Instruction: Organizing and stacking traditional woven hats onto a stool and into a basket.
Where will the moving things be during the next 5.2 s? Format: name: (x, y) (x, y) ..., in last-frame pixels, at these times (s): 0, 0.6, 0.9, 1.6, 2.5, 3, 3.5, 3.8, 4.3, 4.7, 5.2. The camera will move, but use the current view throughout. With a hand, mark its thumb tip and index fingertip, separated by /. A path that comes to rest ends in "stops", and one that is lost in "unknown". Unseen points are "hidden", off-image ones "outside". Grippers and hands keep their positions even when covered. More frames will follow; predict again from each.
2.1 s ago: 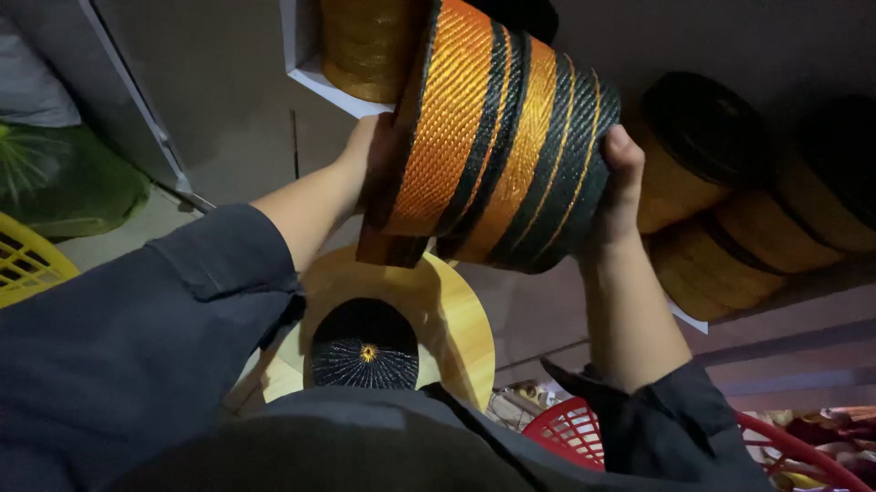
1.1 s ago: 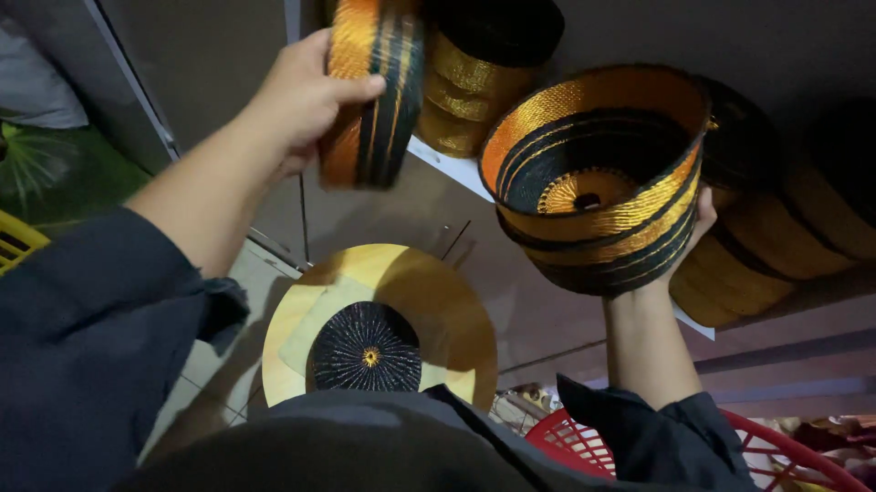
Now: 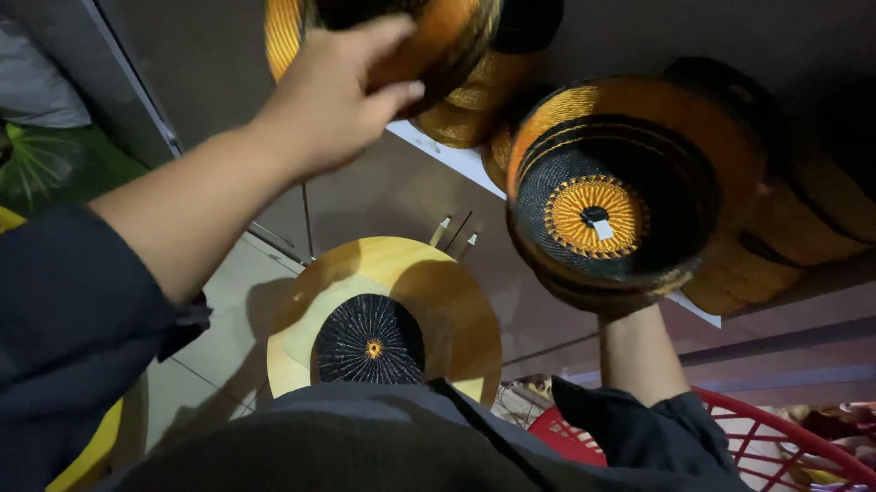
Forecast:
large black woven hat with gold band and two thin stripes: (616, 267) (562, 193) (560, 193) (529, 183) (545, 177) (525, 197) (492, 157) (500, 163) (515, 157) (503, 171) (504, 157)
black woven hat with wide orange band and thin stripes: (627, 184) (477, 192) (478, 179) (466, 181) (483, 172) (482, 198) (450, 170) (456, 163) (471, 160) (460, 182) (459, 173)
black woven hat with orange band and dark rim: (390, 41) (415, 188) (414, 179) (431, 184) (446, 175) (439, 204) (412, 166) (416, 166) (428, 163) (426, 205) (419, 180)
left hand: (412, 91)/(409, 28) (459, 119)/(480, 130) (466, 150)/(486, 133) (470, 137)/(490, 135) (473, 112)/(512, 127) (448, 120)/(500, 146) (471, 150)/(477, 154) (474, 154)/(473, 180) (479, 172)/(478, 162) (442, 132)/(446, 134) (451, 147)/(459, 147)
right hand: (683, 193)/(640, 179) (622, 167)/(576, 145) (616, 165)/(573, 147) (571, 183)/(542, 143) (596, 182)/(551, 148) (591, 181)/(566, 139) (504, 188)/(523, 156) (479, 189)/(551, 134) (498, 189)/(568, 134) (496, 214)/(580, 151) (495, 207)/(568, 145)

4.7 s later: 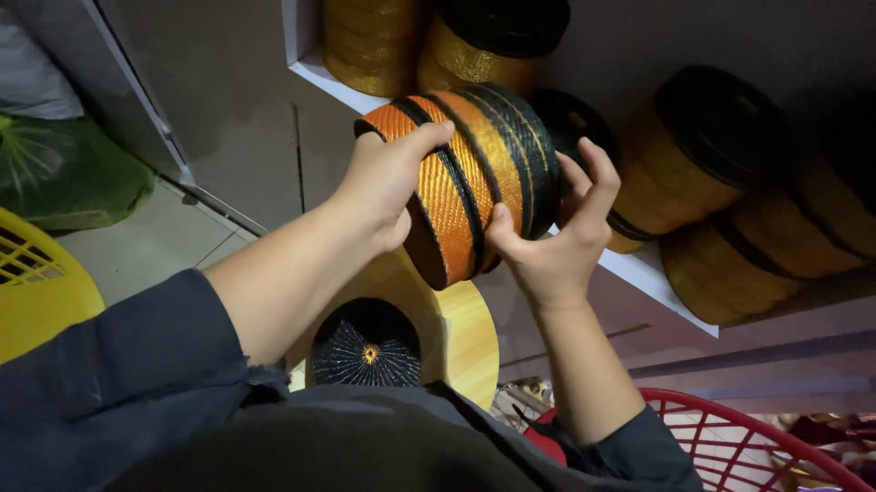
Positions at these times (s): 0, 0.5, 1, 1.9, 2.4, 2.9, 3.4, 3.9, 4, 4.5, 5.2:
large black woven hat with gold band and two thin stripes: (506, 164) (507, 150) (510, 142) (493, 92) (575, 59) (627, 37) outside outside outside outside outside
black woven hat with wide orange band and thin stripes: (463, 175) (461, 166) (463, 153) (460, 135) (500, 144) (561, 118) (541, 33) (518, 17) (518, 17) (525, 2) outside
black woven hat with orange band and dark rim: (427, 198) (420, 172) (422, 166) (428, 167) (492, 170) (549, 138) (531, 60) (509, 44) (511, 44) (513, 34) (525, 25)
left hand: (444, 123)/(448, 126) (454, 138)/(462, 139) (406, 83)/(460, 97) (408, 62)/(433, 68) (422, 29)/(416, 29) (557, 69)/outside (533, 2)/outside (497, 13)/outside (500, 8)/outside outside outside
right hand: (498, 208)/(585, 145) (498, 200)/(573, 138) (487, 200)/(576, 110) (510, 187)/(597, 108) (557, 181)/(639, 95) (626, 133)/(727, 51) (606, 37)/outside outside outside outside outside

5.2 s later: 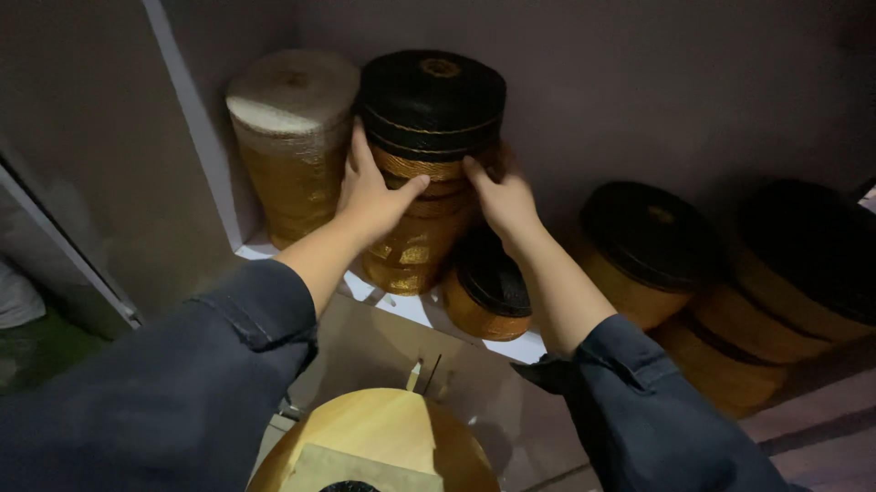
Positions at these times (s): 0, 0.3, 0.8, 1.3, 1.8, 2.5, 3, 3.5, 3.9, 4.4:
orange-banded hat with silver-streaked black crown: (349, 487) (349, 487) (349, 487) (349, 487) (349, 487) (349, 487) outside outside (377, 448) (409, 398)
left hand: (424, 181)/(351, 118) (422, 177)/(354, 125) (431, 167)/(361, 90) (431, 120)/(399, 50) (413, 159)/(390, 85) (357, 434)/(346, 377) outside/(317, 450) outside/(307, 487) (326, 390)/(339, 397) (360, 381)/(374, 328)
right hand: (468, 158)/(490, 136) (465, 157)/(498, 137) (478, 148)/(487, 144) (453, 137)/(499, 71) (449, 168)/(498, 116) (401, 470)/(413, 388) outside/(402, 462) outside/(402, 479) (455, 416)/(445, 435) (492, 376)/(454, 377)

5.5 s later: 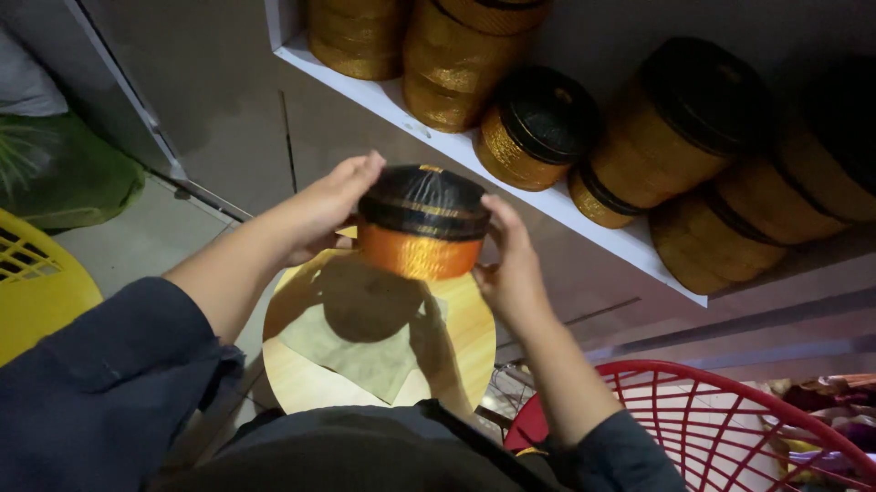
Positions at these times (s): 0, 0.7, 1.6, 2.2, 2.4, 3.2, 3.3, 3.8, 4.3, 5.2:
orange-banded hat with silver-streaked black crown: (423, 221) (388, 257) (385, 314) (398, 304) stops
black hat with gold band and fine gold lines: hidden hidden hidden (568, 466) (568, 466) (555, 450) (546, 454) (539, 450) (533, 460) hidden
left hand: (384, 153)/(383, 167) (361, 242)/(338, 214) (371, 345)/(379, 293) (495, 375)/(530, 331) (539, 403)/(575, 365) outside/(609, 465) outside/(593, 456) outside outside (581, 485)/outside
right hand: (464, 267)/(483, 202) (429, 277)/(450, 238) (424, 369)/(430, 320) (525, 435)/(563, 416) (549, 470)/(595, 457) outside outside outside outside outside

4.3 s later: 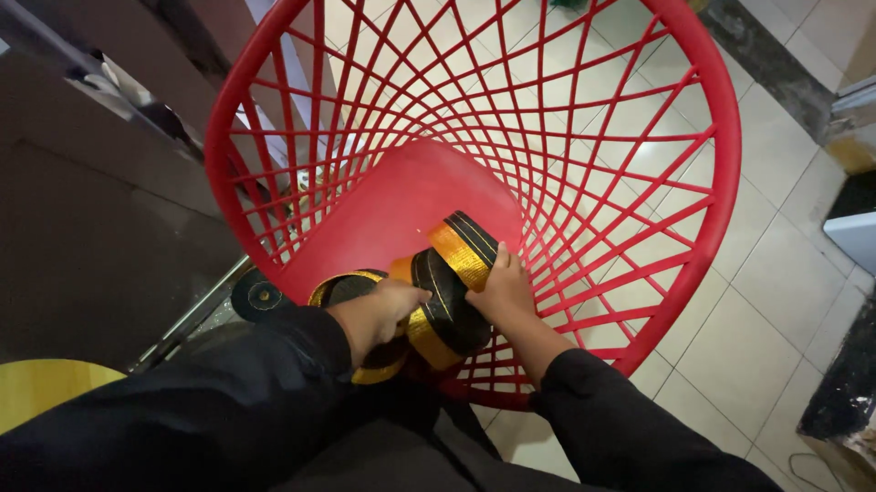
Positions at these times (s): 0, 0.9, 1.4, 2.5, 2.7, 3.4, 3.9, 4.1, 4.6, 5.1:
small black hat with orange-gold band: (465, 250) (471, 224) (437, 223) outside hidden outside outside outside outside outside
black hat with frayed gold band: (439, 309) (412, 259) (361, 251) outside outside outside outside outside outside outside
black hat with gold band and fine gold lines: (356, 317) hidden hidden hidden hidden outside outside outside outside outside
left hand: (430, 296)/(420, 303) (395, 273)/(409, 265) (287, 244)/(329, 241) outside outside outside outside outside outside outside
right hand: (469, 295)/(507, 240) (469, 274)/(515, 228) (441, 271)/(497, 223) outside outside outside (14, 490)/outside (39, 488)/outside outside (4, 466)/(51, 378)

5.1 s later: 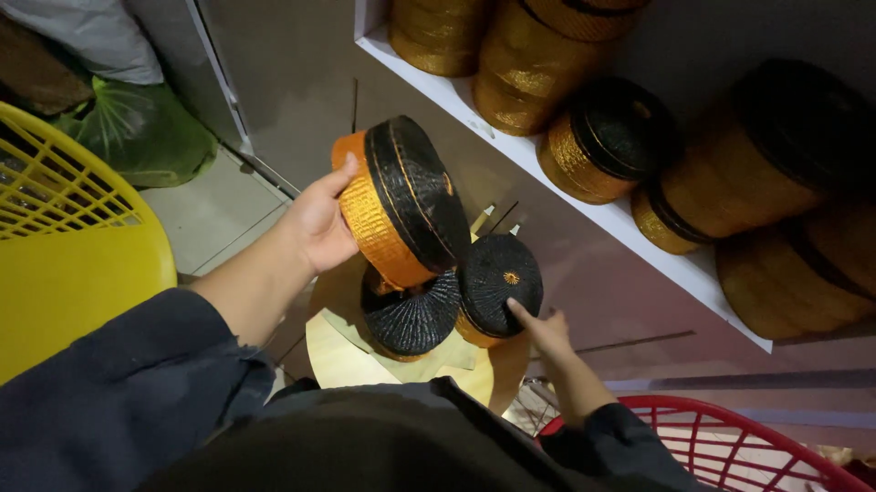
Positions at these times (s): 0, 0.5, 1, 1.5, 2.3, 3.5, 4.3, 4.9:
small black hat with orange-gold band: (498, 287) (495, 317) stops
black hat with frayed gold band: (405, 202) (458, 214) (529, 226) (529, 246) (590, 237) (555, 240) (471, 343) (476, 344)
black hat with gold band and fine gold lines: (348, 153) (398, 271) (449, 182) (504, 175) (534, 174) (382, 172) (312, 258) (326, 280)
left hand: (352, 157)/(396, 167) (422, 119)/(462, 144) (531, 277)/(508, 248) (518, 173)/(518, 144) (499, 225)/(502, 152) (279, 102)/(330, 142) (237, 258)/(294, 281) (251, 251)/(306, 277)
right hand: (512, 305)/(541, 313) (501, 195)/(501, 160) (568, 192)/(500, 187) (590, 182)/(518, 175) (645, 196)/(577, 167) (627, 239)/(583, 219) (466, 393)/(460, 298) (476, 409)/(492, 318)

